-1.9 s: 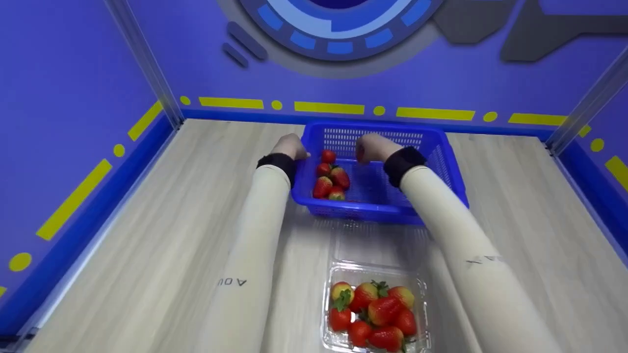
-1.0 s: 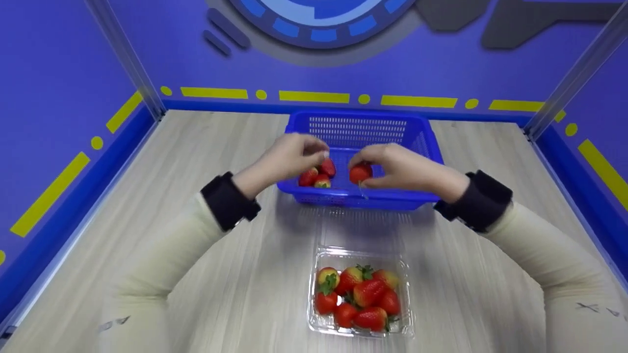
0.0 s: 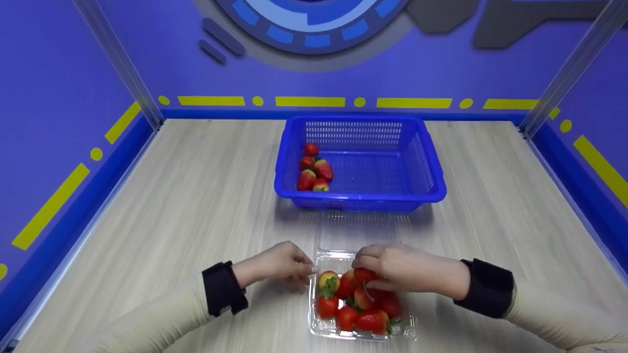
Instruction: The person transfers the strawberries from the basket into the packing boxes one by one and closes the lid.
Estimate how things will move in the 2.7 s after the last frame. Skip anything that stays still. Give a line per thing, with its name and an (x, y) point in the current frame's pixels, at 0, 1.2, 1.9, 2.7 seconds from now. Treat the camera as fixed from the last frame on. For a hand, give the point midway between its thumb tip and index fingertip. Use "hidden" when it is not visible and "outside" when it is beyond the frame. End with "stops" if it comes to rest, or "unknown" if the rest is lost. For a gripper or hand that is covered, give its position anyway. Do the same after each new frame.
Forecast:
left hand: (320, 276) (321, 274) (291, 166) unknown
right hand: (365, 280) (354, 283) (369, 194) unknown

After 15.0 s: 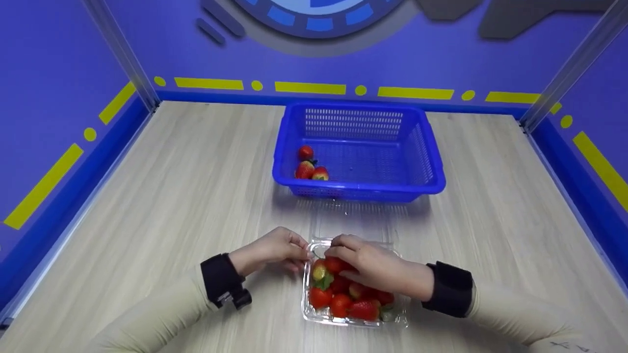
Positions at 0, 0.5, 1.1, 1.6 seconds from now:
left hand: (316, 262) (312, 258) (282, 145) (287, 121)
right hand: (336, 267) (332, 267) (333, 174) (322, 112)

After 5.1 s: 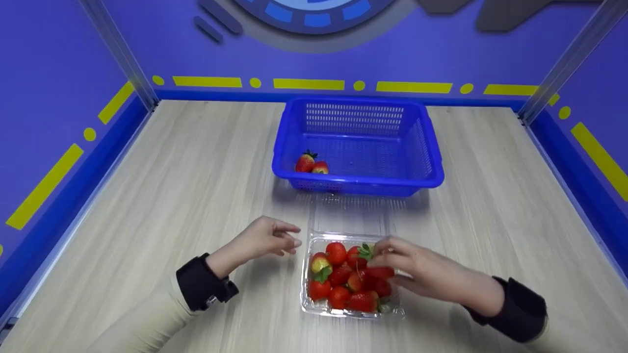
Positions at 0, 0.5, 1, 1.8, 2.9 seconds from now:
medium red strawberry: (380, 272) (382, 286) (380, 288) (375, 285) (376, 281)
left hand: (304, 240) (311, 262) (313, 265) (314, 264) (281, 106)
right hand: (381, 274) (381, 292) (378, 296) (377, 301) (362, 141)

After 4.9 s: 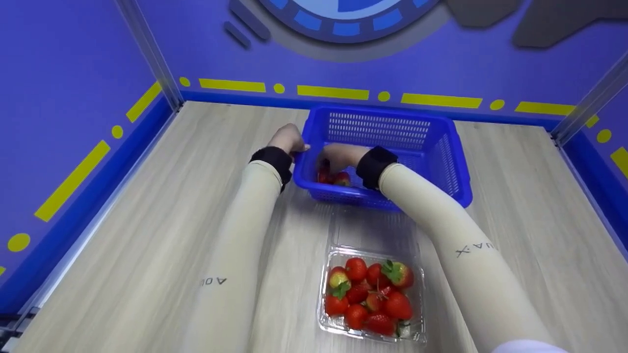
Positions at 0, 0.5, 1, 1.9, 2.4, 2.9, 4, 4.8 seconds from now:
long red strawberry with pale top: (324, 175) (333, 156) (357, 157) (384, 283) (364, 301) (358, 303) stops
left hand: (308, 152) (310, 153) (313, 142) (324, 231) (329, 264) (330, 274) (331, 274) (323, 250)
right hand: (331, 177) (339, 164) (361, 162) (389, 283) (370, 295) (365, 295) (365, 296) (374, 277)

